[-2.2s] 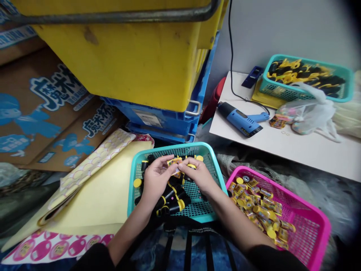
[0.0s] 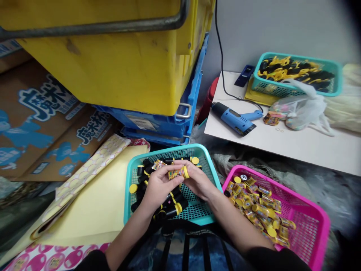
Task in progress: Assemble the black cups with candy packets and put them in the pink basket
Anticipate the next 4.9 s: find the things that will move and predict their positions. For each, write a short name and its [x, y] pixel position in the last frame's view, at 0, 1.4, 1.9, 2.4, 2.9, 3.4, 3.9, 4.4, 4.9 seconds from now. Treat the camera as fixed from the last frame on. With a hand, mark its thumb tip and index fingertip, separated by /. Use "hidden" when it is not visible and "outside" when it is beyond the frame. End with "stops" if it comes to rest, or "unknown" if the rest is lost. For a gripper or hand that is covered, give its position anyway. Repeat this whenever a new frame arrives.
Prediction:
black cup with yellow lid: hidden [194, 185] [192, 173] [191, 169] [184, 175] [182, 171] [182, 170] [173, 177] [174, 179]
yellow printed candy packet: hidden [176, 169] [176, 168] [171, 169] [173, 172] [171, 172] [172, 171] [170, 175] [173, 176]
left hand: [184, 177]/[183, 168] [175, 167]/[174, 163] [174, 165]/[174, 159] [166, 171]/[161, 170] [171, 169]/[169, 166] [169, 169]/[172, 167] [170, 167]/[172, 165] [178, 179]/[175, 169] [183, 181]/[179, 169]
right hand: [186, 166]/[175, 164] [194, 186]/[190, 181] [187, 169]/[186, 172] [182, 165]/[179, 164] [181, 161]/[180, 166] [188, 170]/[186, 161] [185, 168]/[185, 163] [183, 171]/[178, 165] [191, 171]/[176, 163]

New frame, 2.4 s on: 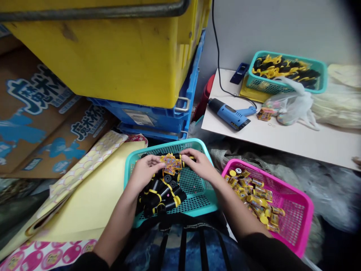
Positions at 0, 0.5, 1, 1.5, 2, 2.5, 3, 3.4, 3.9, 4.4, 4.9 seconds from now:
black cup with yellow lid: [191, 160] [185, 164] [185, 159] [183, 160] [175, 165] [176, 166] hidden hidden hidden hidden hidden
black cup with yellow lid: hidden hidden hidden hidden hidden hidden [186, 164] [183, 162] [183, 163] [183, 166] [180, 158]
yellow printed candy packet: hidden hidden hidden hidden hidden hidden hidden [158, 162] [165, 163] [170, 164] [169, 163]
left hand: [166, 164]/[161, 163] [170, 161]/[169, 159] [169, 161]/[171, 159] [170, 159]/[172, 158] [178, 170]/[175, 160] [183, 171]/[179, 160] [165, 161]/[165, 159] [157, 158]/[155, 157] [166, 166]/[164, 151] [171, 163]/[169, 160] [167, 163]/[172, 158]
right hand: [181, 157]/[179, 157] [181, 153]/[179, 158] [188, 160]/[186, 153] [185, 159]/[184, 155] [183, 161]/[177, 156] [190, 162]/[176, 155] [223, 177]/[223, 170] [184, 166]/[181, 163] [179, 162]/[174, 162] [179, 155]/[179, 160] [184, 160]/[183, 153]

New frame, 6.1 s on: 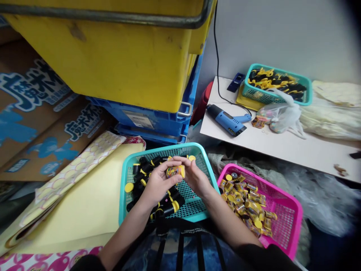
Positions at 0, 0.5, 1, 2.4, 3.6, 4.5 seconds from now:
black cup with yellow lid: [193, 173] [193, 173] [189, 171] [175, 160] [172, 171] [175, 170]
yellow printed candy packet: hidden [171, 164] [170, 162] [166, 162] [170, 172] [171, 170]
left hand: [183, 176]/[179, 164] [164, 162]/[164, 162] [165, 162]/[168, 156] [165, 159]/[169, 157] [182, 177]/[178, 167] [180, 173]/[178, 166]
right hand: [190, 163]/[173, 158] [222, 179]/[223, 173] [191, 170]/[187, 168] [180, 159]/[180, 155] [182, 165]/[171, 162] [186, 174]/[178, 158]

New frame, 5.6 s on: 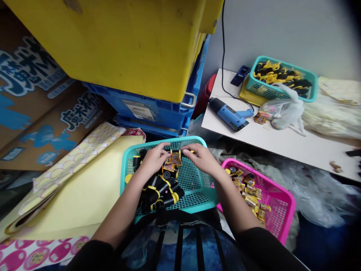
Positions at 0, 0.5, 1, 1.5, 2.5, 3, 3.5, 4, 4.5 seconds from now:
black cup with yellow lid: hidden hidden [162, 156] [163, 149] [171, 158] [169, 155] hidden hidden hidden
black cup with yellow lid: [192, 152] [192, 152] [192, 152] [192, 152] [192, 152] [192, 152] [192, 152] [190, 152] [198, 156]
yellow printed candy packet: [171, 157] [165, 158] [150, 148] [146, 154] [163, 158] [164, 156] hidden hidden hidden
left hand: [168, 154]/[171, 145] [164, 153]/[166, 141] [153, 146]/[150, 145] [143, 149]/[148, 149] [172, 163]/[170, 152] [171, 158]/[171, 150] [160, 154]/[163, 152] [159, 162]/[160, 165] [173, 166]/[178, 168]
right hand: [182, 152]/[178, 151] [168, 152]/[168, 153] [159, 156]/[157, 156] [163, 155]/[166, 147] [178, 154]/[172, 149] [180, 157]/[171, 145] [224, 172]/[224, 162] [191, 153]/[189, 152] [199, 151]/[193, 149]

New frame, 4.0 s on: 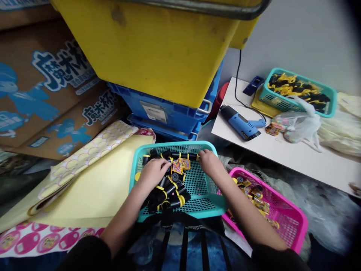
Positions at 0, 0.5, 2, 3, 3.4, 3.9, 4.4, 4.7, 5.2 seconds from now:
black cup with yellow lid: [200, 157] [209, 161] [203, 156] [187, 162] [185, 165] [188, 169] hidden hidden hidden
yellow printed candy packet: hidden hidden hidden hidden hidden hidden [176, 166] [171, 161] [171, 158]
left hand: [170, 163]/[170, 166] [183, 168]/[187, 171] [180, 156]/[179, 153] [189, 167]/[187, 157] [190, 170]/[189, 160] [192, 172]/[190, 158] [173, 161]/[172, 160] [171, 160]/[165, 156] [172, 160]/[168, 156]
right hand: [201, 157]/[198, 157] [211, 156]/[204, 154] [207, 155]/[204, 150] [195, 160]/[190, 153] [191, 161]/[182, 157] [194, 174]/[188, 157] [222, 174]/[220, 166] [183, 163]/[181, 162] [184, 160]/[183, 161]

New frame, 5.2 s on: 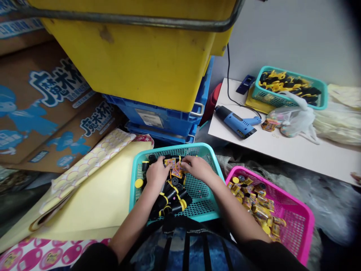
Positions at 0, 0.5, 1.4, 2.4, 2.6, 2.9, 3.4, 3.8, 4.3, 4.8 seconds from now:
yellow printed candy packet: [170, 163] [175, 165] [171, 163] [176, 161] [174, 160] [174, 157] [178, 158] [181, 161] [185, 164] [186, 164]
left hand: [170, 164]/[167, 160] [177, 164]/[175, 166] [177, 165]/[169, 155] [173, 160]/[170, 154] [171, 159]/[168, 153] [179, 160]/[173, 152] [183, 162]/[174, 150] [188, 167]/[180, 151] [189, 167]/[182, 150] [190, 170]/[179, 147]
right hand: [182, 163]/[182, 164] [177, 162]/[175, 163] [174, 164]/[174, 159] [180, 155]/[182, 163] [190, 149]/[185, 158] [179, 157]/[179, 162] [186, 161]/[188, 161] [189, 162]/[189, 165] [195, 166]/[193, 168] [197, 166]/[192, 161]

